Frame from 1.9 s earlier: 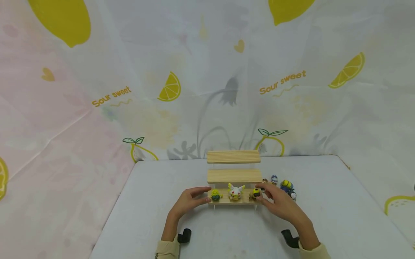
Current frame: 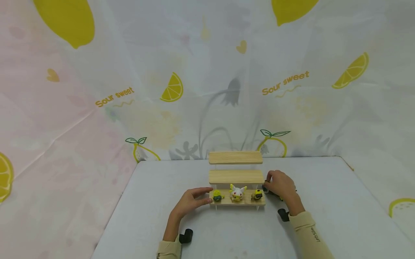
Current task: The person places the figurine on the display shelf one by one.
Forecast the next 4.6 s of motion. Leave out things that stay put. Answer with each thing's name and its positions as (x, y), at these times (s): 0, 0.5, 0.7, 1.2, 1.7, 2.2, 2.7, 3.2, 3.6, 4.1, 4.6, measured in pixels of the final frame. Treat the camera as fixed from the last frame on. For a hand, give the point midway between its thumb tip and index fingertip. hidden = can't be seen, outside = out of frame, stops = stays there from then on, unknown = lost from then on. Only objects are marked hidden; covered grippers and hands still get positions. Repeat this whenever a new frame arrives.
cream figurine with brown hat: (266, 188) (268, 188) (269, 189) (272, 192) (277, 187) (266, 173) (240, 165) (220, 165) (212, 170) (216, 172) (217, 172)
right hand: (264, 185) (269, 188) (271, 190) (276, 193) (278, 189) (268, 175) (243, 167) (222, 167) (212, 170) (216, 173) (217, 174)

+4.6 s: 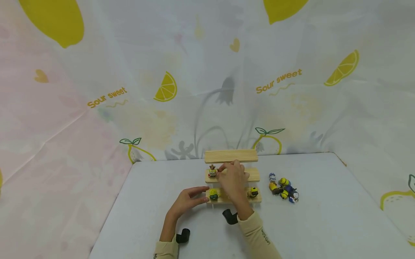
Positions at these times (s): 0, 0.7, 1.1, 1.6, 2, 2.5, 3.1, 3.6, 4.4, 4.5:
right hand: (213, 173) (231, 169) (244, 171) (261, 174) (269, 182) (271, 186) (268, 188) stops

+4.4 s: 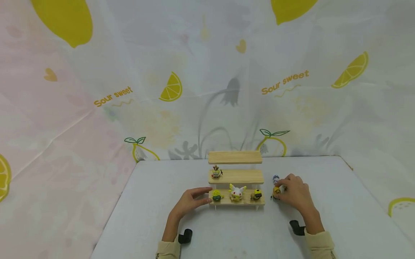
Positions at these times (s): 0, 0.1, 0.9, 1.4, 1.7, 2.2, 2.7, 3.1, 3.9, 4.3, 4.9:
orange-yellow minion figurine with guitar: (276, 191) (277, 189) (272, 174) (255, 167) (245, 167) (235, 171) stops
right hand: (273, 194) (273, 193) (269, 176) (252, 169) (241, 169) (231, 173) (230, 175) (230, 175) (230, 176) (232, 176) (251, 174)

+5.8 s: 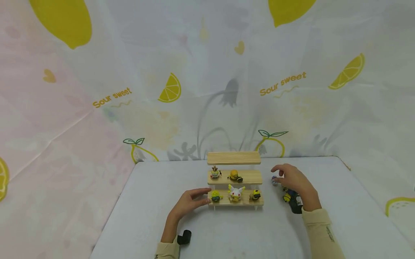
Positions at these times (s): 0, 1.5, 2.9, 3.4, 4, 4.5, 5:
small blue figurine: (274, 181) (275, 179) (274, 171) (261, 169) (253, 171) stops
right hand: (270, 178) (271, 183) (269, 175) (256, 173) (248, 176) stops

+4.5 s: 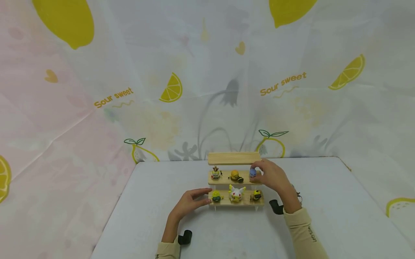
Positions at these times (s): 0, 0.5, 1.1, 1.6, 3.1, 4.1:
right hand: (248, 178) (250, 175) (265, 176) (278, 182) (283, 184) (292, 184)

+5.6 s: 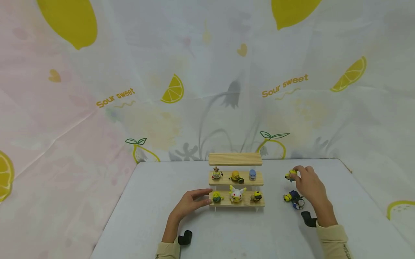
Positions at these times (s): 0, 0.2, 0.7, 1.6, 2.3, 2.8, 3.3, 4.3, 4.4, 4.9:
yellow minion figurine with green band: (292, 175) (290, 171) (276, 158) (240, 151) (220, 151) (214, 153) stops
right hand: (290, 174) (288, 170) (275, 158) (236, 149) (216, 151) (210, 152) (210, 153) (210, 152) (211, 152) (228, 154)

